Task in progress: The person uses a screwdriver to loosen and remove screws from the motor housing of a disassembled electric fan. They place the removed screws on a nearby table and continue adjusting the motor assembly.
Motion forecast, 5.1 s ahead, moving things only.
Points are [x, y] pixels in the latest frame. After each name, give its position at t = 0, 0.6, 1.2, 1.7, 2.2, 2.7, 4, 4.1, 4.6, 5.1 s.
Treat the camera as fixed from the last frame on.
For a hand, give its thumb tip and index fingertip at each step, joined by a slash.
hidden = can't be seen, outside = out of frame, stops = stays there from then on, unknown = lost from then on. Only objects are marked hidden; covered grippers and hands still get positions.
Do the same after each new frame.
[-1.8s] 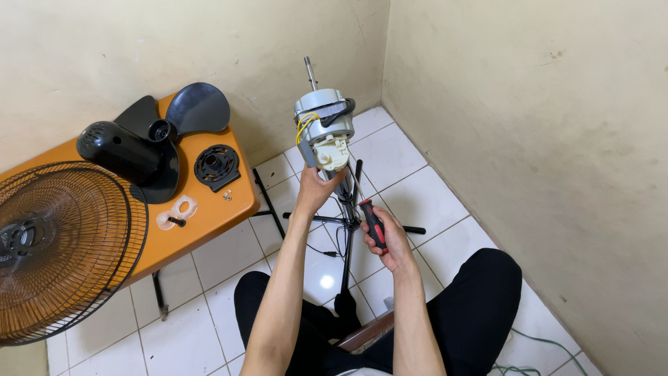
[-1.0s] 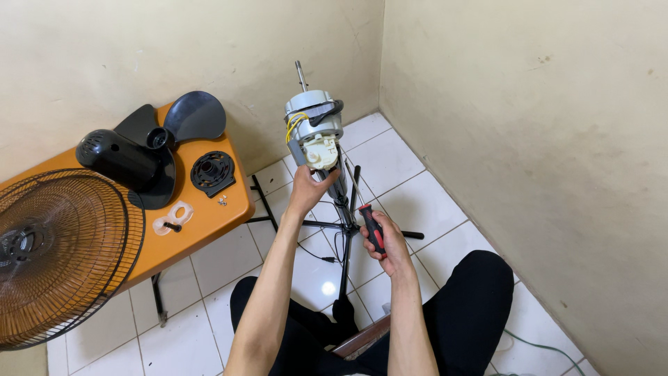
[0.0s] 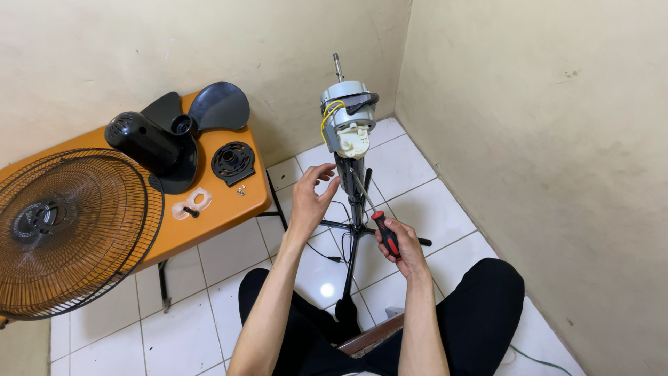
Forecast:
red and black screwdriver: [380, 219] [377, 223] [357, 226] [350, 221] [303, 208] [266, 189] [358, 214] [357, 212] [362, 205] [362, 205]
small silver screw: hidden [341, 171] [321, 176] [315, 192] [248, 198] [243, 195] hidden hidden hidden hidden
left hand: [340, 180]/[334, 166] [342, 174]/[340, 168] [320, 179]/[321, 174] [315, 193]/[313, 190] [250, 203]/[246, 201] [244, 199]/[240, 197] [345, 154]/[349, 146] [344, 154]/[348, 147] [334, 151]/[344, 143] [342, 157]/[350, 149]
right hand: [389, 218]/[380, 226] [385, 222]/[375, 227] [361, 227]/[353, 225] [343, 222]/[343, 224] [296, 215]/[300, 211] [264, 196]/[268, 188] [357, 220]/[352, 221] [357, 217]/[351, 218] [369, 203]/[355, 202] [356, 208]/[360, 200]

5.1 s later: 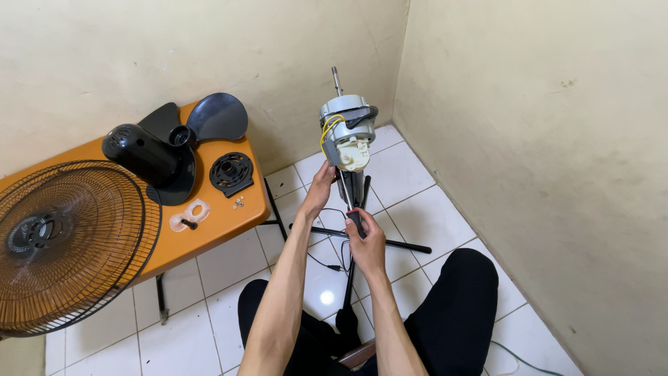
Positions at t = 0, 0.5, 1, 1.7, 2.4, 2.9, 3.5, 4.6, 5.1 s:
right hand: [347, 218]/[351, 209] [353, 219]/[345, 218] [348, 225]/[352, 215] [345, 220]/[340, 217] [342, 220]/[343, 214] [357, 222]/[344, 215] [363, 220]/[351, 215] [368, 223]/[354, 217] [370, 221]/[356, 224]

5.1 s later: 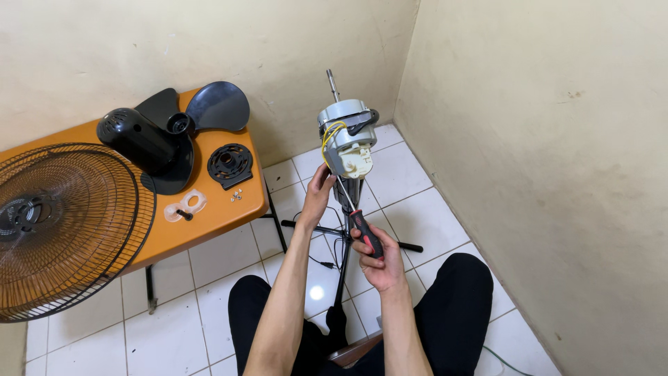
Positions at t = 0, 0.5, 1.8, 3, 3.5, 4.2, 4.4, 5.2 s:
right hand: [373, 224]/[359, 227] [370, 223]/[358, 217] [357, 227]/[362, 209] [369, 223]/[361, 213] [359, 227]/[364, 207] [373, 224]/[363, 212] [367, 226]/[366, 209] [383, 229]/[369, 213]

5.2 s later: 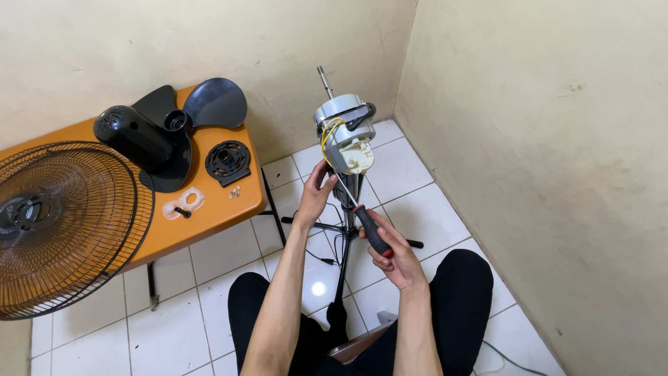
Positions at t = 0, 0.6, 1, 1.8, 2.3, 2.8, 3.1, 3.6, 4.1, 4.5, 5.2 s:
left hand: [336, 176]/[330, 158] [335, 178]/[329, 159] [335, 178]/[328, 158] [340, 180]/[329, 159] [347, 186]/[329, 158] stops
right hand: [381, 229]/[368, 213] [382, 218]/[359, 224] [369, 226]/[365, 219] [378, 224]/[371, 220] [367, 229]/[373, 218] [382, 223]/[372, 237] [377, 226]/[373, 223] [366, 230]/[373, 220] [383, 219]/[374, 220] [377, 221]/[382, 213] [374, 222]/[385, 212]

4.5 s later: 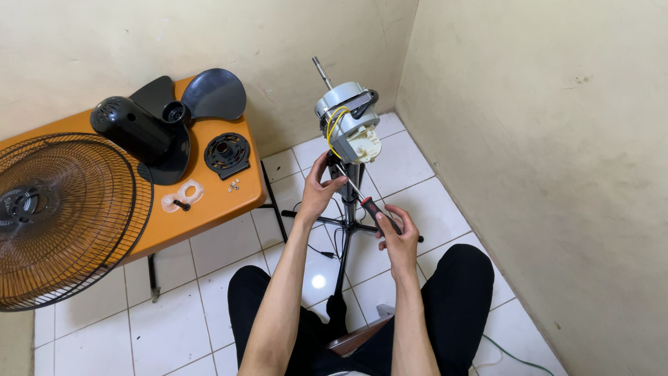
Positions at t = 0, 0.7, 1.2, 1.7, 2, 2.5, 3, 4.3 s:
grey fan motor assembly: [347, 115] [346, 115] [346, 115] [347, 114] [347, 116] [351, 112] [354, 114] [361, 114]
left hand: [346, 179]/[331, 151] [346, 180]/[331, 151] [353, 183]/[331, 151] [353, 181]/[330, 150] [360, 185]/[331, 147] [358, 178]/[335, 146] stops
right hand: [379, 215]/[384, 207] [376, 216]/[387, 206] [392, 211]/[388, 212] [385, 218]/[382, 212] [377, 226]/[381, 212] [393, 223]/[382, 225] [375, 226]/[374, 221] [402, 220]/[376, 225]

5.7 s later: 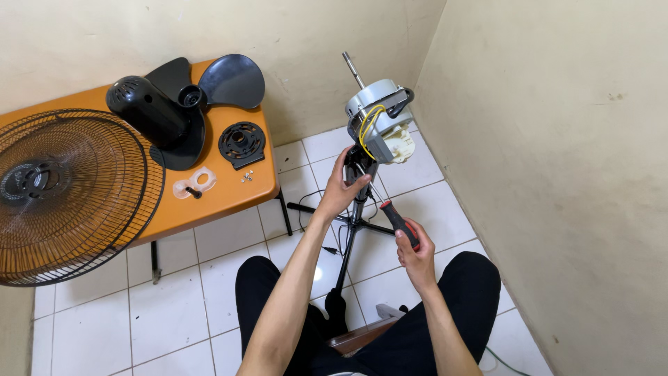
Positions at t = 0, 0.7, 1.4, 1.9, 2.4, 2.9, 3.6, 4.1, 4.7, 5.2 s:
left hand: [369, 177]/[354, 147] [368, 174]/[354, 146] [371, 177]/[352, 146] [370, 177]/[352, 146] [368, 177]/[352, 146] [368, 180]/[349, 144] [353, 181]/[351, 161] stops
right hand: [397, 233]/[398, 222] [413, 226]/[401, 216] [400, 230]/[409, 213] [405, 226]/[405, 216] [397, 236]/[406, 216] [399, 233]/[412, 213] [395, 234]/[406, 218] [394, 233]/[401, 220] [397, 233]/[406, 215] [389, 239]/[403, 219]

